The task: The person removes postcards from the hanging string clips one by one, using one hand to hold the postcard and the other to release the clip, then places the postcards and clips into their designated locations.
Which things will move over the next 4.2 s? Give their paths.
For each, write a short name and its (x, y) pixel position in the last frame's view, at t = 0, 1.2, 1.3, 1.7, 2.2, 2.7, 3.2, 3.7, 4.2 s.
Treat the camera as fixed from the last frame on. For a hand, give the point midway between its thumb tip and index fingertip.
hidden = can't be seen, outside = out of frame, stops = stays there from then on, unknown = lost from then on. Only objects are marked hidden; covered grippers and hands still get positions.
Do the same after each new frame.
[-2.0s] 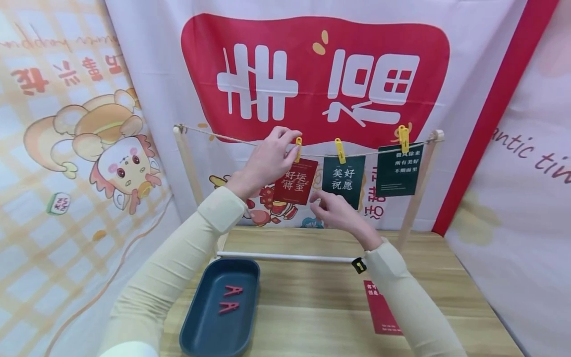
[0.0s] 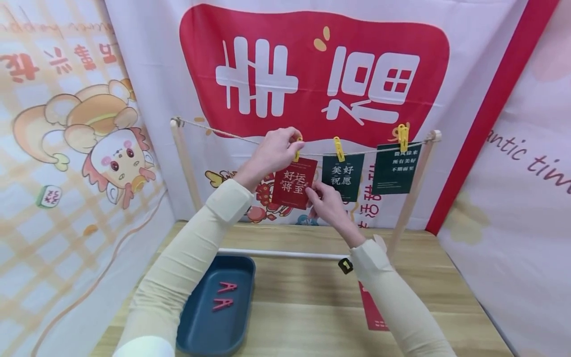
red postcard with white characters: (294, 182) (298, 192) (299, 195) (303, 206) (309, 221) (318, 228) (336, 245) (352, 259) (366, 277)
yellow clothespin: (298, 147) (301, 138) (302, 140) (291, 152) (279, 176) (270, 183) (266, 202) (251, 222) (239, 249)
left hand: (300, 144) (303, 135) (303, 137) (294, 155) (273, 177) (262, 186) (252, 205) (241, 226) (228, 252)
right hand: (301, 191) (306, 205) (308, 207) (312, 218) (319, 232) (328, 240) (345, 254) (362, 269) (376, 286)

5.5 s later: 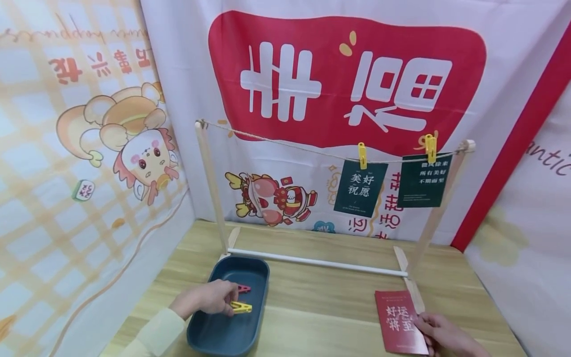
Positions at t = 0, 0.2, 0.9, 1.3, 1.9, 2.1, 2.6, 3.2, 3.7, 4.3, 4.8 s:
yellow clothespin: (241, 308) (238, 316) stops
left hand: (230, 307) (227, 314) (224, 322) (228, 316) (252, 290) (259, 279) (271, 252) (296, 215) (318, 186) (335, 153) (356, 150)
right hand: (408, 323) (410, 323) (405, 323) (401, 322) (396, 306) (394, 299) (389, 281) (381, 252) (376, 233) (373, 207) (369, 201)

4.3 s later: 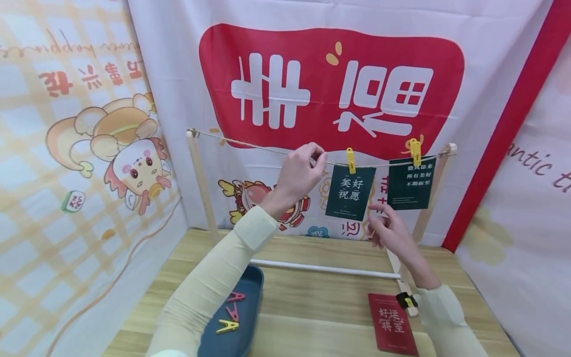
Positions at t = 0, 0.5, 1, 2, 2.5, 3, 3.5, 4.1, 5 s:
green postcard with four large characters: (350, 192) (350, 192) (350, 194) (350, 195) (350, 197) (350, 208) (353, 228) (365, 253) (384, 293)
yellow clothespin: (351, 161) (351, 161) (352, 162) (353, 166) (351, 163) (353, 160) (343, 161) (307, 187) (262, 219)
left hand: (324, 158) (344, 155) (351, 154) (354, 157) (352, 153) (353, 154) (340, 163) (301, 189) (257, 218)
right hand: (363, 210) (359, 204) (357, 207) (357, 207) (357, 210) (359, 221) (363, 240) (373, 265) (393, 303)

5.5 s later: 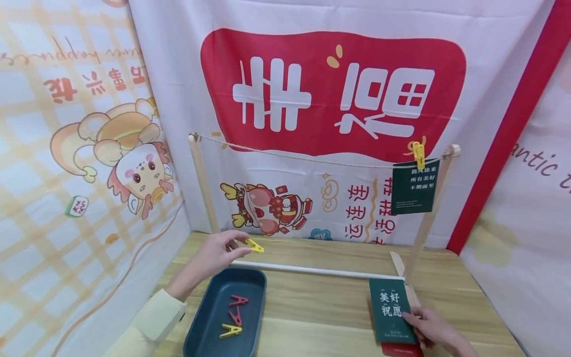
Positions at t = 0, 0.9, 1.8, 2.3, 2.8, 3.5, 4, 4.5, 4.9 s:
green postcard with four large characters: (392, 310) (398, 319) stops
yellow clothespin: (254, 246) (247, 299) (236, 338) (238, 327) stops
left hand: (247, 245) (240, 297) (225, 335) (228, 332) (233, 330) (251, 301) (259, 278) (283, 261) (301, 240)
right hand: (400, 319) (408, 328) (405, 329) (404, 330) (408, 332) (408, 308) (419, 271) (423, 243) (419, 218)

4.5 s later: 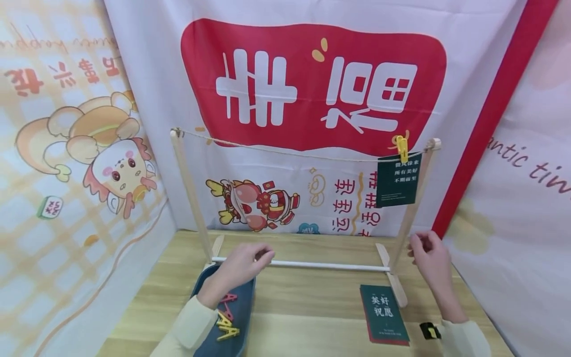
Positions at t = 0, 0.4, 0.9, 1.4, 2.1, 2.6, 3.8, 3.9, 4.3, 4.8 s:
left hand: (271, 257) (289, 236) (318, 208) (351, 179) (388, 140) (406, 143) (408, 142) (409, 142) (405, 143) (396, 131)
right hand: (406, 235) (403, 210) (413, 192) (414, 179) (411, 177) (408, 188) (409, 191) (410, 192) (409, 192) (405, 195)

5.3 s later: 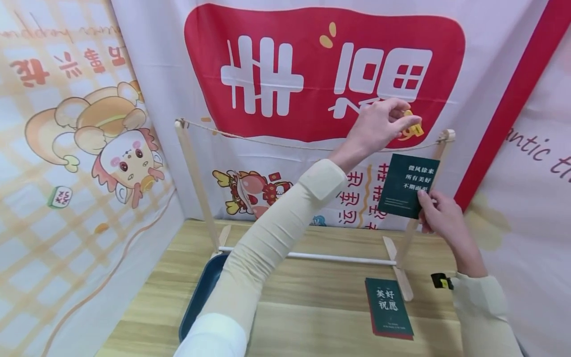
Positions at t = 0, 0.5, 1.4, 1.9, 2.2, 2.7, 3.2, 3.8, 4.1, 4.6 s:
green postcard with three text lines: (408, 186) (407, 199) (390, 235) (386, 259) (385, 271) (387, 289) (386, 298) stops
yellow clothespin: (412, 124) (402, 133) (353, 151) (329, 178) (314, 188) (287, 217) (261, 244) (237, 294) (237, 313) (233, 325)
left hand: (411, 117) (394, 133) (348, 153) (320, 181) (306, 191) (278, 219) (253, 244) (231, 293) (228, 310) (223, 325)
right hand: (415, 199) (412, 212) (399, 247) (391, 265) (391, 276) (394, 294) (392, 302) (393, 306) stops

